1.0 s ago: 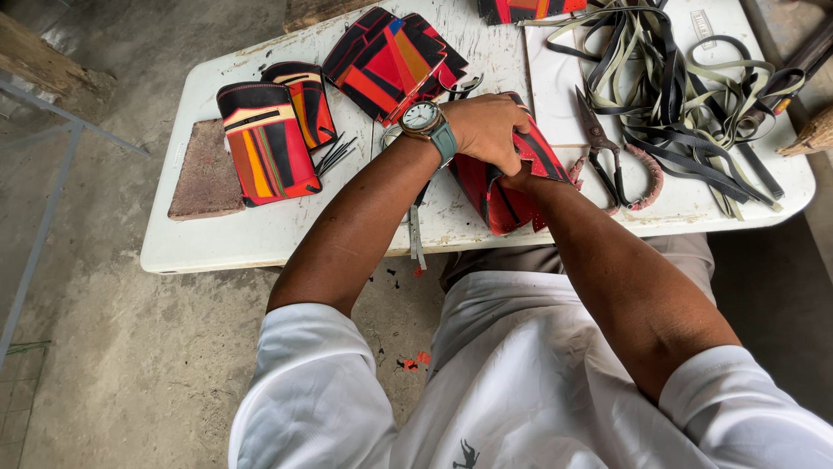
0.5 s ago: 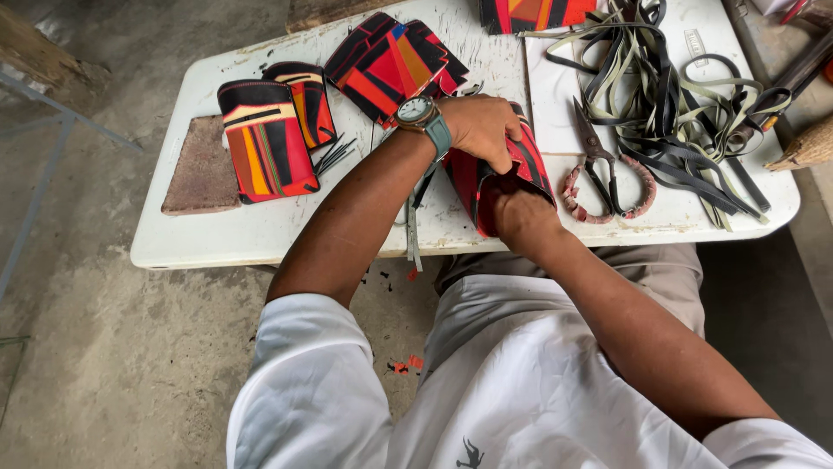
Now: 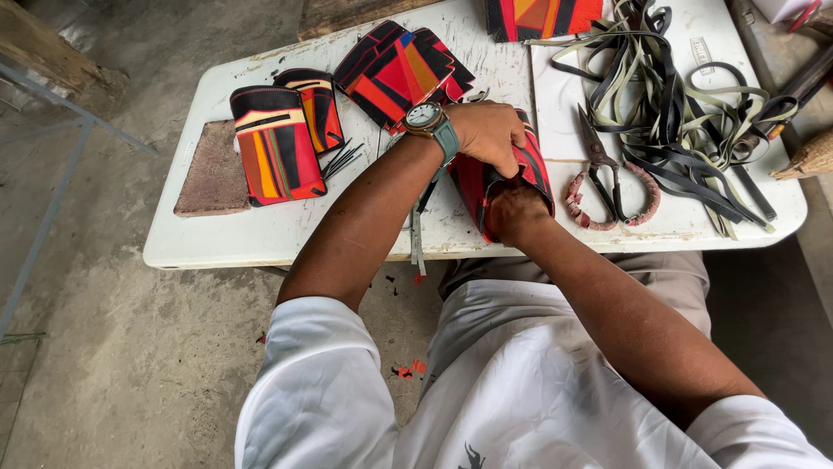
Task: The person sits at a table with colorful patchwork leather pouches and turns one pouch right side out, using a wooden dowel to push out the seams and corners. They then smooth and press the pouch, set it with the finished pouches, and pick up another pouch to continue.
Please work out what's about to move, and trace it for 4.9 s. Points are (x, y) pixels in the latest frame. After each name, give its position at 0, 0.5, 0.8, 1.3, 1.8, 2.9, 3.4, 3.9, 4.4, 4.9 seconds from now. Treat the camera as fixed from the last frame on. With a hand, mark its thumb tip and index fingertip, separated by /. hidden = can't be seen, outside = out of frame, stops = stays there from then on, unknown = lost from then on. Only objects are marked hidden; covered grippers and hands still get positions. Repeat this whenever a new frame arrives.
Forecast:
red and black patchwork leather pouch: (505, 177) (499, 178) (501, 177) (505, 184) (512, 184) (498, 172) (546, 119) (595, 137) (593, 149) (602, 154)
left hand: (502, 171)/(509, 149) (505, 170)/(512, 147) (505, 171)/(514, 149) (511, 180)/(505, 163) (517, 184)/(521, 156) (489, 164)/(506, 141) (406, 82)/(426, 89) (497, 143)/(510, 145) (504, 158)/(525, 155) (521, 175)/(537, 160)
right hand: (503, 225)/(504, 210) (495, 218)/(499, 198) (498, 220)/(501, 202) (505, 231)/(509, 228) (521, 248)/(525, 243) (501, 253)/(501, 239) (610, 122)/(612, 123) (692, 99)/(674, 99) (691, 102)/(673, 107) (700, 105)/(682, 106)

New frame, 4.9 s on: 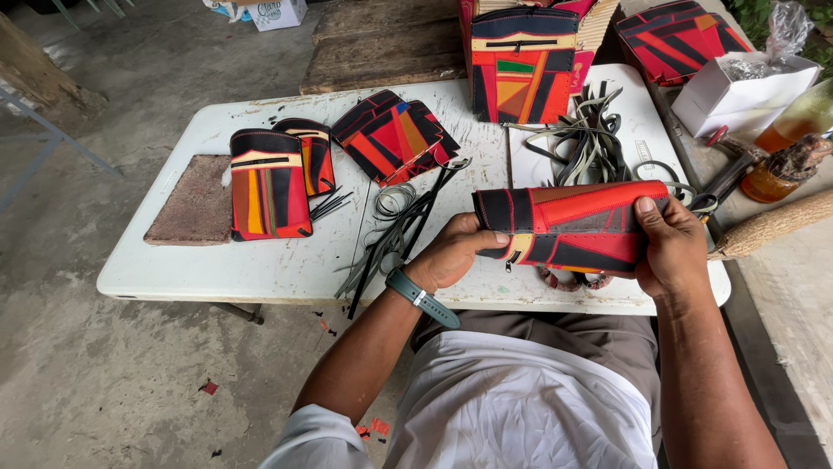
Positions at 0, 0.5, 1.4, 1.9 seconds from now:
red and black patchwork leather pouch: (570, 228) (595, 219) (569, 212) (552, 227)
left hand: (501, 239)/(515, 227) (533, 228)/(541, 216) (514, 226)/(512, 223) (496, 224)/(506, 215)
right hand: (646, 197)/(632, 196) (677, 188)/(664, 186) (633, 215)/(645, 203) (618, 219)/(625, 209)

